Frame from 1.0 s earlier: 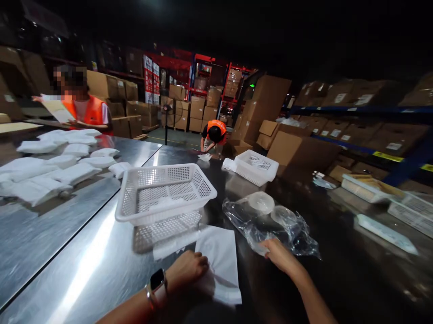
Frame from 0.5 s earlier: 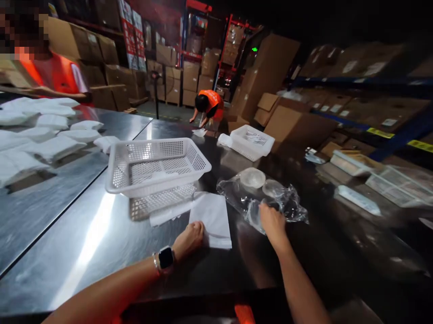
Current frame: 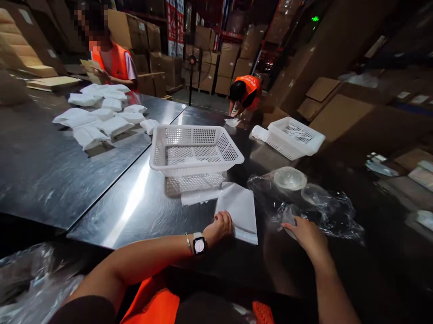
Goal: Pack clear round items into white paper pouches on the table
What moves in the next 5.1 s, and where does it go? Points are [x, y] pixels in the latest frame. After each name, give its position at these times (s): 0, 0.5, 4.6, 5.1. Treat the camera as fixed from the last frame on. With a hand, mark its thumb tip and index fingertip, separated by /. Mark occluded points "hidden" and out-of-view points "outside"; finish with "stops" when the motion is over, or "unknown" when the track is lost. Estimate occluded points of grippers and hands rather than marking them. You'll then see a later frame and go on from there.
white paper pouch: [239, 212] [239, 212] [239, 212] [253, 226]
clear round plastic item: [293, 220] [311, 252] hidden hidden
right hand: [282, 219]/[288, 222] [321, 273]/[302, 258] unknown

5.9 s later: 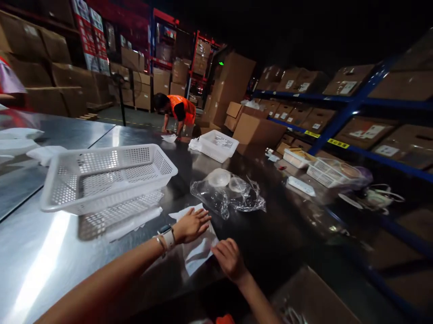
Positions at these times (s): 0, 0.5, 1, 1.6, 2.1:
left hand: [206, 226]/[210, 218] [202, 228]/[208, 218] [204, 234]/[212, 223] [188, 259]/[199, 255] [181, 241]/[183, 254]
right hand: [215, 253]/[211, 250] [217, 250]/[215, 244] [234, 266]/[230, 259] [209, 251]/[203, 249] [221, 246]/[212, 248]

